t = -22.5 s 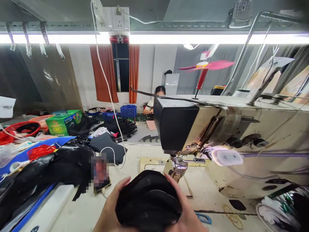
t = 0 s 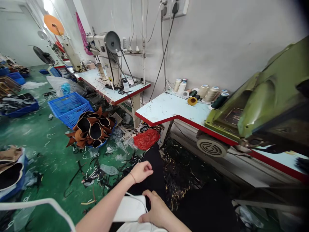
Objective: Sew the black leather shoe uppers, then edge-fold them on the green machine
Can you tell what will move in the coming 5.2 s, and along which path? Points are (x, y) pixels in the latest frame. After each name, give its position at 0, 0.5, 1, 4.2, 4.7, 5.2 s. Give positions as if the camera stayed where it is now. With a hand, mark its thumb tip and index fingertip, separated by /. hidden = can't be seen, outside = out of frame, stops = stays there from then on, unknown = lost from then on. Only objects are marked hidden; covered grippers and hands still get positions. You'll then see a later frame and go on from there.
single black leather shoe upper: hidden hidden hidden hidden (249, 179) outside
white power bank with cable: (129, 209) (122, 208) outside hidden hidden hidden
left hand: (152, 173)/(151, 171) (124, 227)/(127, 203) outside (266, 200)/(253, 193) (261, 179)/(246, 175) (254, 159)/(242, 159)
right hand: (141, 227)/(142, 198) (126, 205)/(122, 197) outside outside unknown

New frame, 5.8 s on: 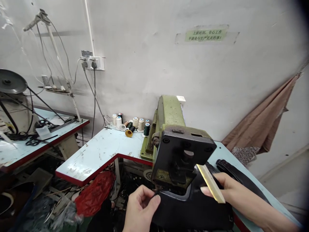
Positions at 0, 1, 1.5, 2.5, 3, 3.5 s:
single black leather shoe upper: (188, 208) (157, 199) (156, 196) (137, 186) (123, 193) (94, 161)
left hand: (161, 194)/(154, 203) (135, 185)/(136, 180) (158, 196)/(157, 190) (138, 171)/(136, 167) (121, 170)/(121, 167) (93, 151)/(87, 149)

